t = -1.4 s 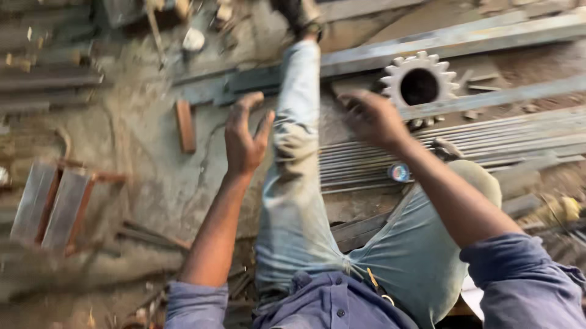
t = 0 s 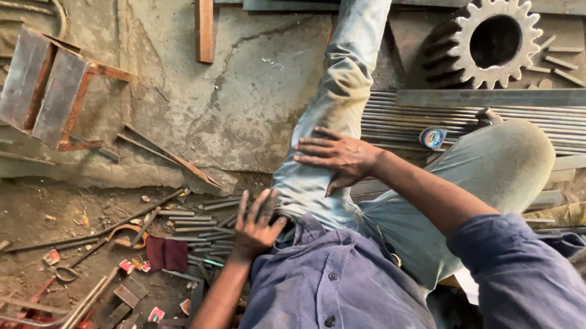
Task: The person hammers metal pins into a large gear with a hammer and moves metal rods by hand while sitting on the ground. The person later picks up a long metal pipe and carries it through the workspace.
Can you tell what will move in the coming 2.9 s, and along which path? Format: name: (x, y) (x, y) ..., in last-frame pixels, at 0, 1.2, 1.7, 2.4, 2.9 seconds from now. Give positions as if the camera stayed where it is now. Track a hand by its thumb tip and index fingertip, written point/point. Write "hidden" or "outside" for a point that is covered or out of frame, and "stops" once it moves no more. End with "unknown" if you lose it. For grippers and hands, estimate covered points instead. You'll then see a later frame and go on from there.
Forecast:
smartphone: hidden (261, 236) (208, 222) (261, 244) hidden
left hand: (285, 218)/(283, 212) (266, 250)/(253, 218) (185, 225)/(220, 209) (265, 259)/(247, 230) (265, 244)/(247, 221)
right hand: (331, 198)/(297, 156) (305, 158)/(295, 132) (278, 221)/(282, 204) (276, 223)/(275, 219) (267, 244)/(269, 240)

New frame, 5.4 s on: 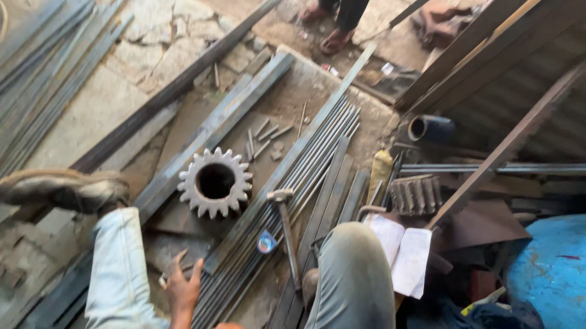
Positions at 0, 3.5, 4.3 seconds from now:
left hand: (202, 261)/(185, 251) (223, 281)/(212, 270) (210, 270)/(209, 270)

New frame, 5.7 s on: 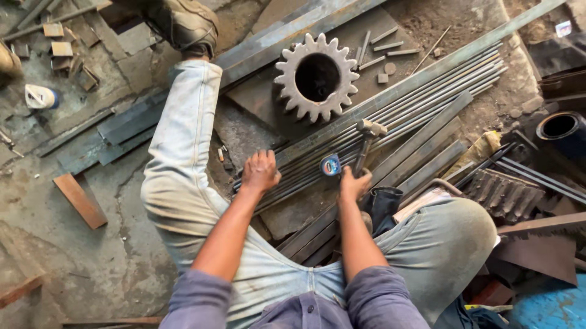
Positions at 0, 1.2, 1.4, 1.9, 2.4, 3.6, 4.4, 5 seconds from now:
long flat steel bar: (410, 83) (438, 108) (486, 118) (551, 124) (495, 119) (409, 83) stops
metal-handled hammer: (362, 157) (376, 165) stops
left hand: (275, 169)/(269, 158) (342, 195)/(337, 195) (448, 221)/(443, 223) outside (511, 199)/(511, 201) (272, 173)/(265, 163) (276, 162)/(267, 141) (215, 157)/(177, 129)
right hand: (347, 166)/(366, 168) (397, 189)/(367, 170) (501, 216)/(460, 181) outside (562, 221)/(521, 178) (300, 189)/(316, 162) (294, 194)/(299, 170) (293, 210)/(296, 188)

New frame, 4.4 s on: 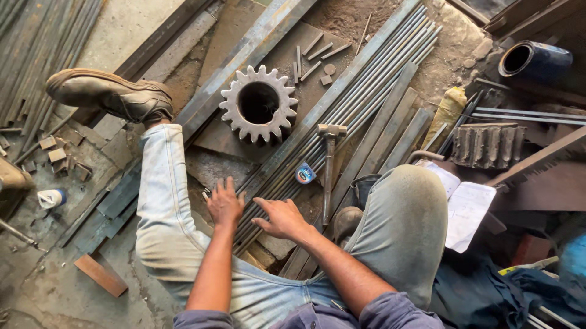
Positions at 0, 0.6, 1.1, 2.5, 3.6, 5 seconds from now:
long flat steel bar with marks: hidden hidden hidden (352, 3) (358, 60) (343, 65)
metal-handled hammer: (330, 169) (330, 169) (330, 169) (327, 152) (317, 174) (314, 167)
left hand: (244, 196)/(229, 179) (178, 211)/(139, 196) (139, 243)/(124, 240) (244, 83)/(209, 64) (240, 165)/(221, 155) (243, 184)/(230, 176)
right hand: (255, 223)/(257, 199) (261, 238)/(261, 216) (270, 153)/(265, 153) (315, 138)/(295, 142) (315, 163)/(312, 165) (314, 167)/(314, 172)

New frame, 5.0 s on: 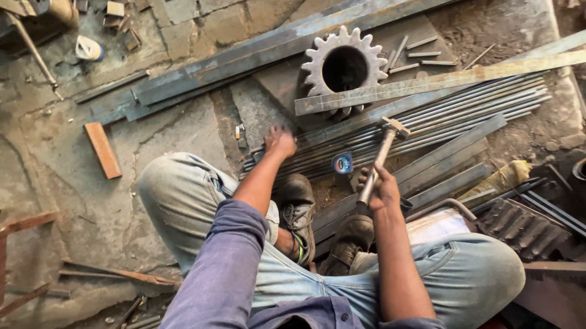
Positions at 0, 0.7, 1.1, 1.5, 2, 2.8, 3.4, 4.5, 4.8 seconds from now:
long flat steel bar with marks: (453, 80) (453, 80) (453, 80) (465, 76) (447, 67) (458, 67) (460, 68) (486, 62) (520, 58)
metal-handled hammer: (378, 163) (379, 162) (379, 164) (383, 161) (382, 164) (381, 165) (377, 166) (376, 169) (380, 175)
small steel punch: hidden (290, 132) (261, 98) (297, 97) (304, 92) (316, 83) (316, 86) (326, 84) (340, 91)
left hand: (295, 141)/(286, 127) (286, 141)/(280, 126) (268, 99)/(264, 100) (305, 110)/(291, 105) (314, 106)/(302, 99) (323, 82)/(316, 78) (325, 88)/(315, 78) (335, 87)/(328, 74) (347, 97)/(343, 91)
right hand: (377, 162)/(372, 166) (378, 164)/(370, 168) (378, 164)/(369, 167) (380, 161)/(371, 165) (379, 161)/(371, 166) (376, 160)/(369, 165) (367, 163)/(366, 165) (389, 157)/(372, 159) (394, 154)/(374, 158)

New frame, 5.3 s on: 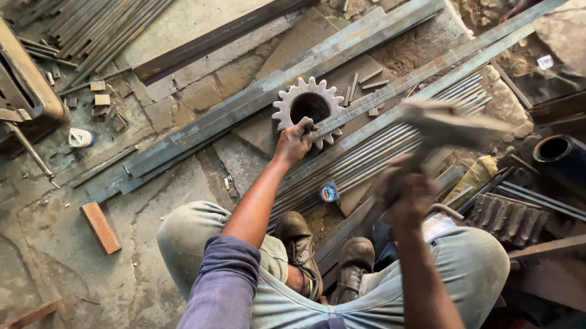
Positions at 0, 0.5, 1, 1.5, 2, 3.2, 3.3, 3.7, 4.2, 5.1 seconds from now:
metal-handled hammer: (423, 155) (347, 147) (365, 188) (361, 184) (362, 184) (360, 184) (361, 180) (500, 162) (376, 155) (368, 174)
small steel punch: (307, 128) (302, 132) (294, 111) (293, 110) (289, 115) (305, 114) (310, 119) (318, 124) (290, 115) (293, 108)
left hand: (310, 134)/(311, 125) (306, 134)/(309, 124) (303, 113)/(298, 107) (301, 112)/(296, 107) (296, 117)/(289, 112) (314, 118)/(310, 111) (317, 121)/(314, 113) (322, 128)/(322, 120) (300, 112)/(295, 108) (302, 109)/(295, 104)
right hand: (420, 178)/(400, 165) (341, 159)/(347, 163) (360, 170)/(359, 184) (357, 169)/(356, 183) (358, 165)/(356, 181) (357, 167)/(355, 184) (360, 167)/(355, 183) (523, 186)/(490, 148) (376, 140)/(371, 161) (369, 155)/(362, 174)

